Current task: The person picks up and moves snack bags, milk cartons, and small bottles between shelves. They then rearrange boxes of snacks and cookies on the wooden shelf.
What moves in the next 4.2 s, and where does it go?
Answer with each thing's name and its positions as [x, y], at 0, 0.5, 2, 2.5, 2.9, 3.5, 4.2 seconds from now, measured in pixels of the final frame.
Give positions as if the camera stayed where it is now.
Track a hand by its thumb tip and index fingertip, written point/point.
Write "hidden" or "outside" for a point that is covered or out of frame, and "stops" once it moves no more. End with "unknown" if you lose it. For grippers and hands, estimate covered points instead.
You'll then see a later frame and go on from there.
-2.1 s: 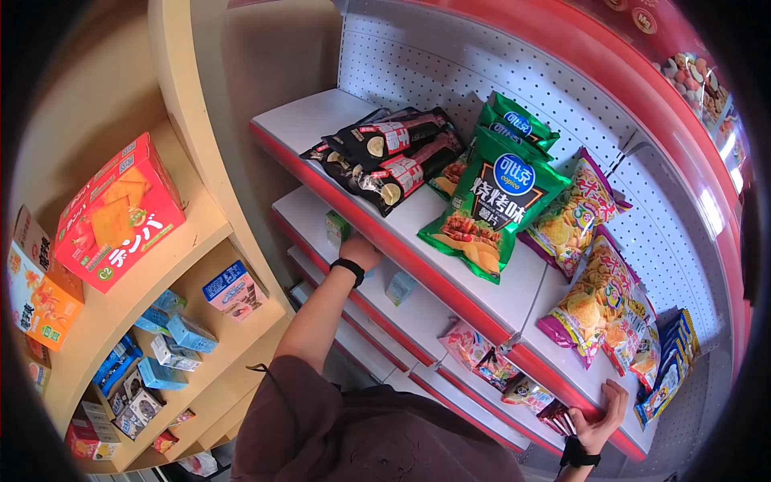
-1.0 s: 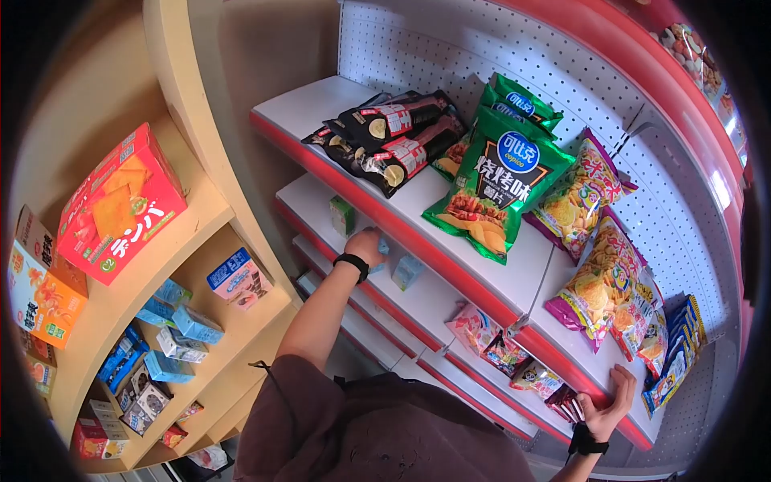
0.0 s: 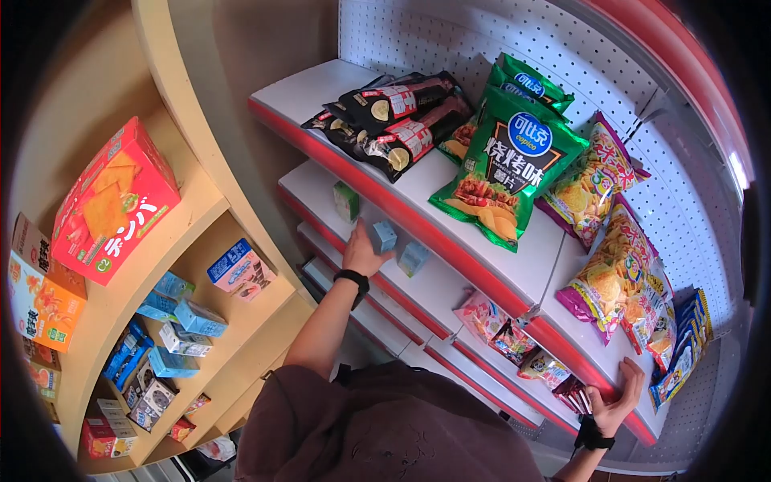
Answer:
light blue milk carton: [382, 237] [383, 241] [391, 234] [400, 245] [407, 254] [400, 246] [400, 246]
green milk carton: [346, 200] [346, 200] [346, 200] [346, 200] [346, 200] [349, 196] [383, 238]
left hand: [389, 253]/[361, 217] [388, 286]/[381, 269] [415, 255]/[430, 235] [413, 263]/[426, 235] [403, 248]/[415, 228] [359, 198]/[335, 172] [393, 218]/[385, 200]

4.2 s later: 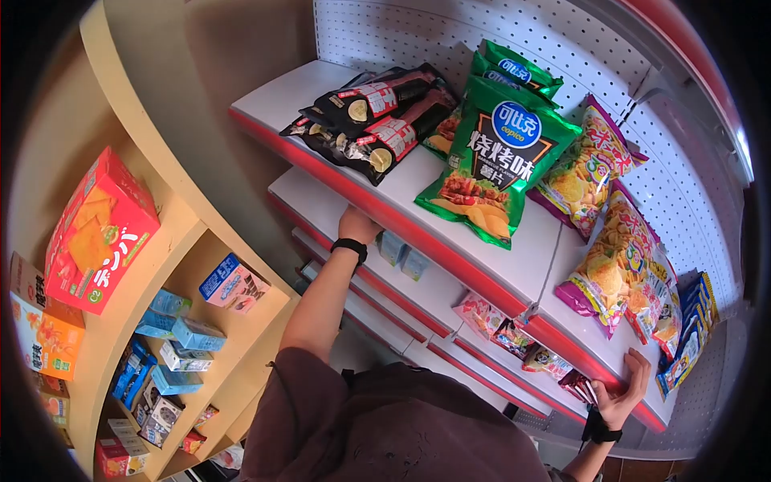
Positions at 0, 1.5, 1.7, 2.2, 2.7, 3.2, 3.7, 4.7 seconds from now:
pink snack bag: [477, 313] [477, 313] [477, 313] [474, 301] [449, 361] [370, 383] [359, 392] [413, 377]
pink snack bag: hidden hidden hidden hidden [492, 305] [478, 293] [476, 326] [464, 410]
left hand: [384, 219]/[375, 200] [406, 337]/[402, 321] [375, 356]/[369, 342] [361, 386]/[350, 375] [438, 359]/[429, 347] [369, 405]/[357, 379] [354, 407]/[346, 389] [421, 403]/[424, 382]
right hand: [593, 380]/[627, 358] [510, 358]/[517, 340] [491, 327]/[503, 314] [481, 324]/[495, 294] [479, 374]/[473, 358] [479, 312]/[478, 287] [473, 299]/[475, 284] [468, 406]/[484, 364]

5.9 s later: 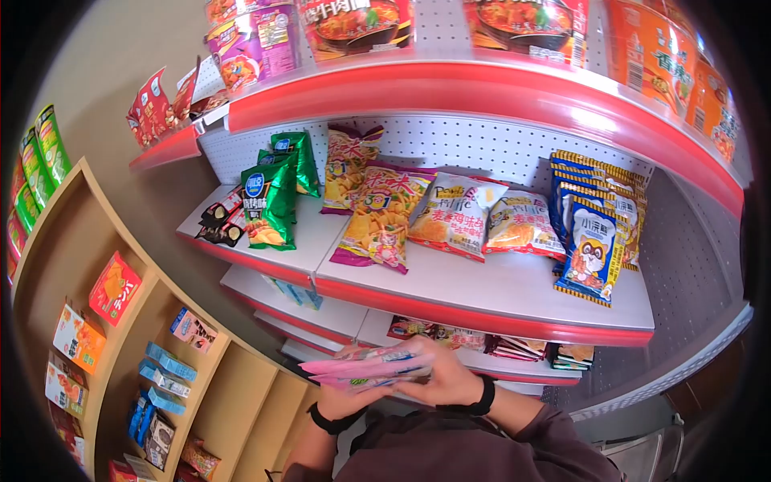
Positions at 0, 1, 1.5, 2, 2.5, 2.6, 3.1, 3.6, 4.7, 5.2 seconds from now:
pink snack bag: [355, 380] [469, 256] [477, 256] [478, 256] [476, 259] [474, 259] [451, 305] [452, 296] stops
pink snack bag: [361, 363] [453, 222] [460, 216] [461, 218] [460, 223] [460, 223] [462, 281] [456, 276] stops
yellow and purple snack bag: [381, 218] [381, 218] [389, 209] [366, 192] [321, 184] stops
white snack bag: [457, 216] [457, 216] [457, 216] [457, 216] [457, 216] [457, 216] [457, 216] [467, 210] [338, 201] [424, 162]
left hand: [391, 390]/[373, 351] [454, 287]/[453, 247] [416, 245]/[361, 185] [379, 223]/[356, 186] [346, 208]/[284, 174] [347, 212]/[292, 169] [439, 239]/[418, 187] [477, 229]/[435, 181] [359, 231]/[291, 181] [437, 180]/[386, 130]
right hand: [396, 387]/[393, 350] [474, 285]/[493, 242] [481, 278]/[494, 253] [481, 280]/[493, 252] [481, 285]/[492, 254] [482, 284]/[493, 252] [488, 306]/[487, 278] [488, 306]/[487, 276] [477, 306]/[481, 276] [479, 306]/[481, 277]

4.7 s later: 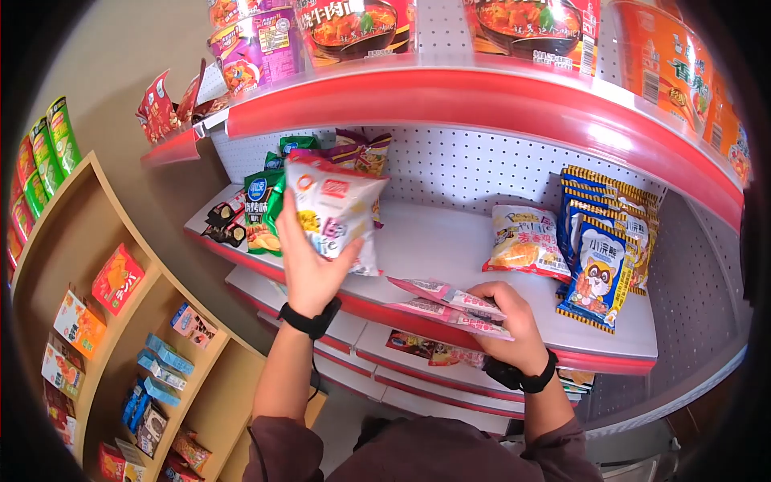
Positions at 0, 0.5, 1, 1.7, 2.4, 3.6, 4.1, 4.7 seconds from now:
pink snack bag: [448, 318] [450, 318] [442, 321] [440, 330] stops
white snack bag: [334, 211] [428, 174] [431, 186] stops
white snack bag: [525, 241] [525, 241] [525, 241] [530, 239] [530, 238] [530, 236] [529, 237] [461, 219]
left hand: [354, 242]/[287, 189] [440, 193]/[389, 140] [443, 206]/[409, 155] [490, 267]/[476, 257] [495, 263]/[499, 210] [496, 270]/[517, 241] [491, 257]/[513, 227] [421, 219]/[432, 184]

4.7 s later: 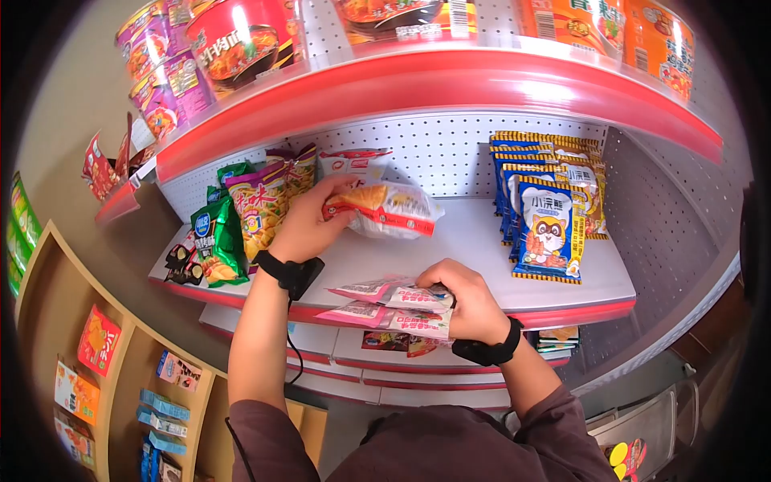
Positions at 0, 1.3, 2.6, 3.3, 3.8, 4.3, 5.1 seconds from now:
pink snack bag: [388, 321] [388, 327] [383, 323] [381, 328] [381, 329] [384, 334] [436, 299]
pink snack bag: [393, 294] [395, 300] [394, 298] [395, 301] [394, 300] [391, 302] [440, 270]
white snack bag: [385, 208] [404, 240] [442, 236] [453, 173] stops
left hand: [350, 217]/[354, 181] [372, 262]/[369, 236] [418, 203]/[411, 230] [444, 177]/[438, 153] [450, 175]/[443, 162] [347, 227]/[340, 195] [306, 404]/[306, 399]

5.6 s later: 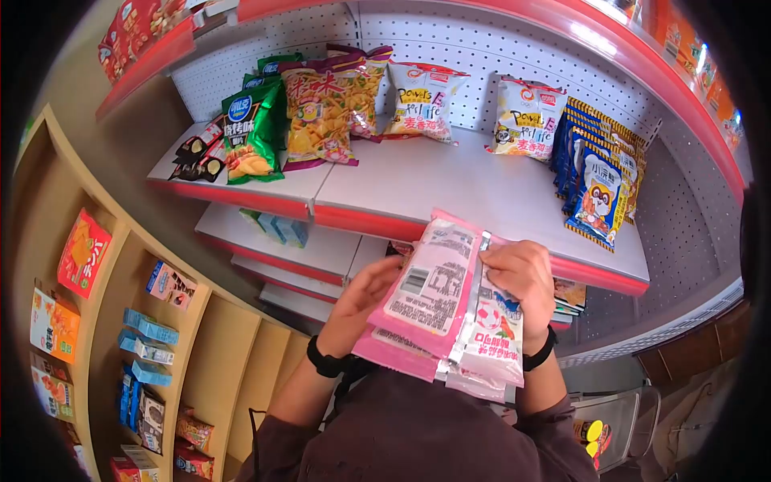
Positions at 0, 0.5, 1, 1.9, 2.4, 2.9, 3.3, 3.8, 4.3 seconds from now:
pink snack bag: [416, 359] [352, 391] [243, 394] [223, 419] [262, 407] [416, 284] [450, 232] [314, 316] [263, 355]
pink snack bag: [448, 295] [354, 370] [215, 362] [249, 365] [270, 367] [294, 341] [316, 318] [347, 286] [291, 326]
left hand: [391, 303]/[396, 259] [331, 395]/[339, 362] [250, 424]/[243, 396] [242, 443]/[226, 417] [272, 426]/[264, 402] [294, 397]/[282, 369] [323, 370]/[307, 333] [330, 364]/[306, 332] [284, 393]/[262, 370]
right hand: [476, 290]/[497, 273] [352, 396]/[361, 367] [260, 425]/[252, 400] [243, 445]/[233, 415] [276, 437]/[275, 401] [416, 323]/[422, 304] [455, 272]/[458, 246] [412, 208]/[422, 182] [406, 129]/[445, 116]

